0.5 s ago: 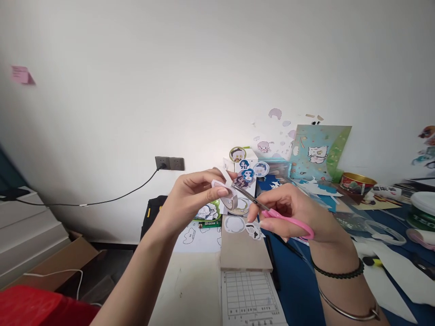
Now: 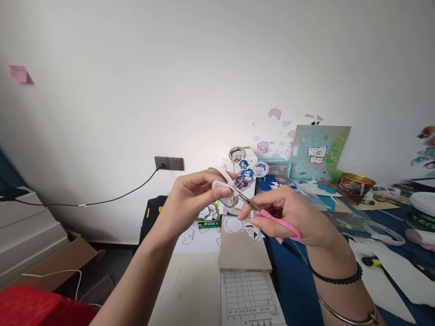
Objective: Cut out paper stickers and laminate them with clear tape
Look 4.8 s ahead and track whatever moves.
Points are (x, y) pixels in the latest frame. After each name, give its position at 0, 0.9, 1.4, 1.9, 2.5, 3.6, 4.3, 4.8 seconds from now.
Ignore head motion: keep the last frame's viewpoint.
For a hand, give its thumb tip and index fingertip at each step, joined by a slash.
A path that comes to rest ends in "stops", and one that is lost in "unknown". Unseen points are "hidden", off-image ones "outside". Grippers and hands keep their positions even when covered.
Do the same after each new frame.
small pink-handled scissors: (265, 215) (245, 236) (231, 257) (235, 255) stops
white paper face cutout: (223, 189) (206, 173) (197, 177) (219, 185) (222, 195) (228, 179) (237, 181) (234, 182)
thin roll of tape: (229, 192) (211, 183) (210, 185) (230, 183) (244, 182) (301, 180) (248, 217) (245, 209)
left hand: (232, 190)/(231, 195) (206, 166)/(214, 173) (202, 171)/(203, 176) (224, 177)/(222, 191) (226, 172)/(226, 202) (224, 179)/(225, 170) (232, 182)/(230, 171) (230, 183)/(232, 175)
right hand: (250, 225)/(241, 227) (248, 245)/(252, 239) (241, 271)/(242, 257) (228, 190)/(237, 186) (243, 181)/(251, 175) (269, 176)/(268, 180) (242, 191)/(237, 182) (239, 186)/(248, 184)

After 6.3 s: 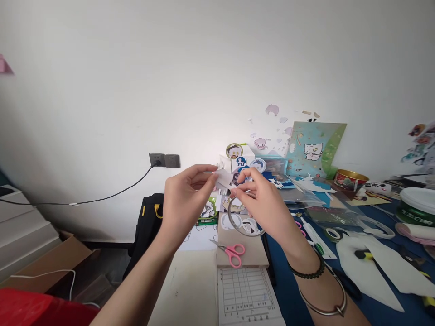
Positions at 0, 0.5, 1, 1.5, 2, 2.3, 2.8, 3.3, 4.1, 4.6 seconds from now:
small pink-handled scissors: (231, 253) (231, 253) (231, 253) (231, 253) (231, 253) (231, 253) (231, 253) (233, 254) (206, 245) (277, 200)
white paper face cutout: (224, 177) (223, 176) (229, 180) (229, 178) (216, 202) (228, 208) (225, 180) (216, 172) (208, 164) (221, 179)
thin roll of tape: (246, 214) (247, 213) (248, 215) (252, 199) (238, 205) (241, 199) (227, 193) (214, 182) (209, 181) (208, 190)
left hand: (222, 177)/(220, 172) (220, 174)/(218, 170) (229, 180)/(226, 175) (222, 172)/(227, 173) (220, 184)/(223, 209) (234, 201)/(231, 209) (226, 171)/(231, 180) (219, 169)/(221, 173) (208, 162)/(208, 167) (220, 176)/(221, 180)
right hand: (234, 189)/(239, 186) (232, 187)/(233, 197) (233, 186)/(238, 198) (244, 180)/(246, 190) (232, 200)/(233, 207) (238, 198)/(235, 202) (247, 174)/(241, 155) (242, 262)/(237, 252) (217, 254)/(208, 247) (266, 217)/(259, 216)

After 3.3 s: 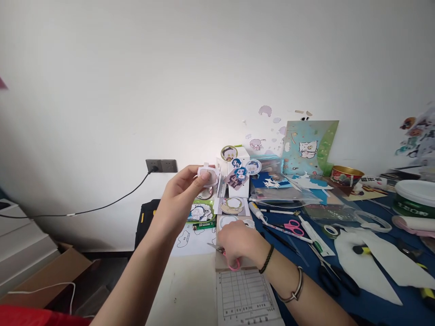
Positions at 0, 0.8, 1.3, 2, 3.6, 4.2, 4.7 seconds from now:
small pink-handled scissors: (229, 257) (201, 250) (261, 202) (259, 210) hidden (229, 257) (229, 254)
white paper face cutout: (207, 176) (198, 169) (211, 183) (222, 191) (184, 167) (192, 174) (216, 186)
thin roll of tape: (205, 186) (200, 185) (199, 195) (201, 189) (180, 187) (184, 190) (205, 184)
left hand: (210, 173)/(212, 177) (198, 167)/(199, 172) (210, 180)/(211, 184) (222, 189)/(224, 193) (185, 163)/(188, 169) (192, 170)/(196, 175) (214, 180)/(220, 189)
right hand: (239, 265)/(234, 255) (213, 258)/(204, 251) (255, 219)/(249, 218) (242, 219)/(234, 221) unknown

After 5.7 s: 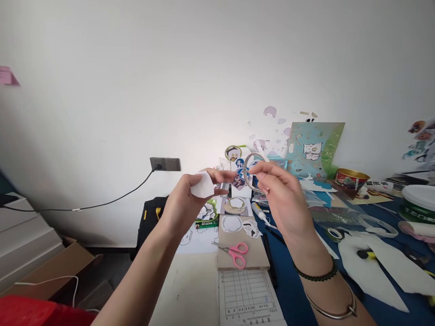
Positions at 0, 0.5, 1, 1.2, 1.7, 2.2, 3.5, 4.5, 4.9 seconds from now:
white paper face cutout: (202, 185) (222, 183) (222, 184) (224, 186) (222, 189) (219, 191) (221, 193) stops
thin roll of tape: (257, 172) (254, 166) (250, 171) (240, 186) (248, 239) (238, 237) (242, 233) (244, 230) (246, 228)
left hand: (204, 176)/(221, 184) (221, 179)/(228, 177) (218, 176)/(218, 183) (220, 178)/(219, 188) (220, 180)/(215, 188) (220, 182)/(211, 193) (222, 184)/(215, 194) (224, 184)/(221, 183) (230, 185)/(224, 180)
right hand: (258, 173)/(250, 176) (230, 186)/(229, 190) (264, 165)/(258, 154) (252, 171)/(247, 166) (235, 192)/(237, 200) (228, 188)/(230, 199) (229, 189)/(233, 200) stops

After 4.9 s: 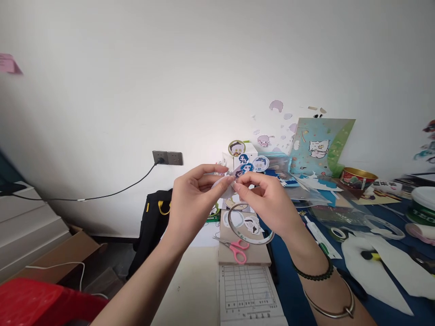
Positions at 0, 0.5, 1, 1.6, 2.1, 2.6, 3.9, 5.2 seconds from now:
small pink-handled scissors: (235, 249) (235, 249) (235, 249) (235, 249) (235, 249) (235, 250) (260, 199) (266, 199)
white paper face cutout: (228, 186) (227, 189) (221, 172) (232, 208) (225, 194) (206, 167) (200, 160) (222, 178)
thin roll of tape: (250, 224) (252, 221) (250, 202) (252, 202) (250, 196) (213, 178) (204, 175) (226, 184)
left hand: (235, 179)/(229, 174) (234, 178)/(226, 173) (221, 164)/(231, 175) (233, 202)/(236, 209) (235, 186)/(237, 195) (208, 156)/(211, 168) (204, 158)/(208, 166) (233, 177)/(232, 186)
right hand: (235, 186)/(238, 196) (235, 187)/(237, 196) (245, 187)/(242, 190) (254, 195)/(241, 202) (243, 189)/(230, 182) (247, 252)/(239, 243) (264, 226)/(250, 206) (248, 204)/(242, 206)

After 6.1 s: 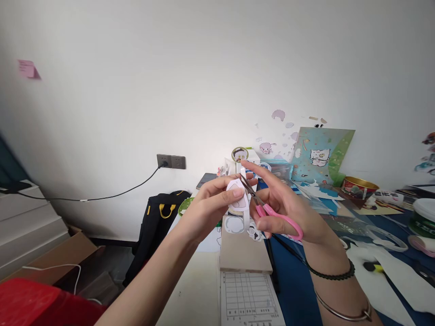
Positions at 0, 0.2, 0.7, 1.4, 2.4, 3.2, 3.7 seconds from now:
small pink-handled scissors: (266, 211) (283, 190) (244, 253) (249, 257) stops
white paper face cutout: (237, 193) (233, 191) (221, 181) (246, 196) (240, 233) (241, 233) (242, 222)
thin roll of tape: (241, 207) (237, 199) (220, 188) (236, 190) (223, 224) (220, 225) (226, 230)
left hand: (245, 189)/(249, 193) (243, 189)/(245, 195) (229, 175)/(230, 184) (247, 201)/(254, 199) (231, 235)/(243, 235) (232, 232)/(236, 232) (236, 232)/(241, 236)
right hand: (253, 224)/(243, 164) (272, 195)/(263, 161) (235, 258)/(236, 245) (247, 244)/(240, 242) (249, 242)/(245, 242) (252, 241)/(247, 239) (250, 226)/(248, 231)

